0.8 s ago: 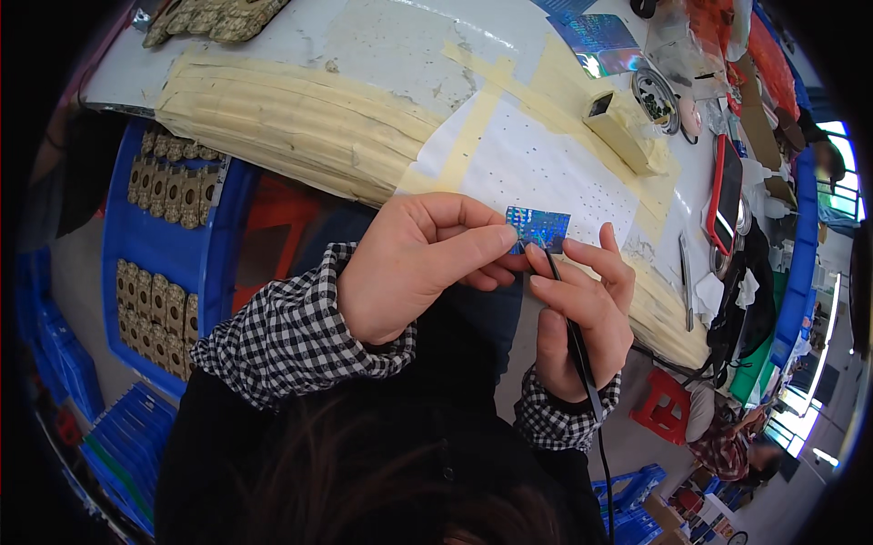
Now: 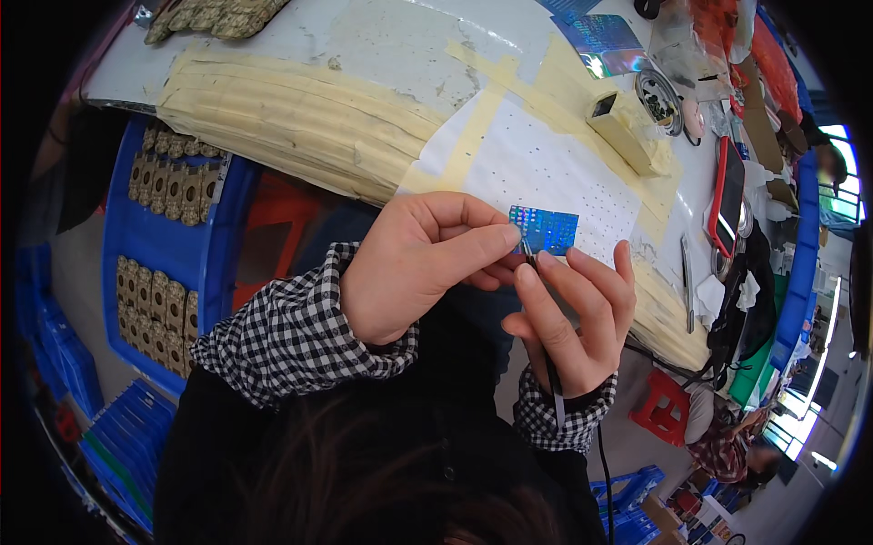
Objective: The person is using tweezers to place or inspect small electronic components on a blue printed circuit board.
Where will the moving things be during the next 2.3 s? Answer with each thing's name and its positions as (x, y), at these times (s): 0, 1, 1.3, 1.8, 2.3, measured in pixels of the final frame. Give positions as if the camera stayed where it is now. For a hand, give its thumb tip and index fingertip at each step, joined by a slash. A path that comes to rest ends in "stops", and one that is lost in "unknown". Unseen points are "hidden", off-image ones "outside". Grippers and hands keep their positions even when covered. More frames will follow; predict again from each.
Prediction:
black tweezers: (548, 347) (627, 306) (624, 304) (597, 358) (566, 342)
right hand: (500, 314)/(517, 270) (611, 260)/(620, 228) (616, 263)/(611, 243) (559, 316)/(559, 312) (531, 302)/(527, 282)

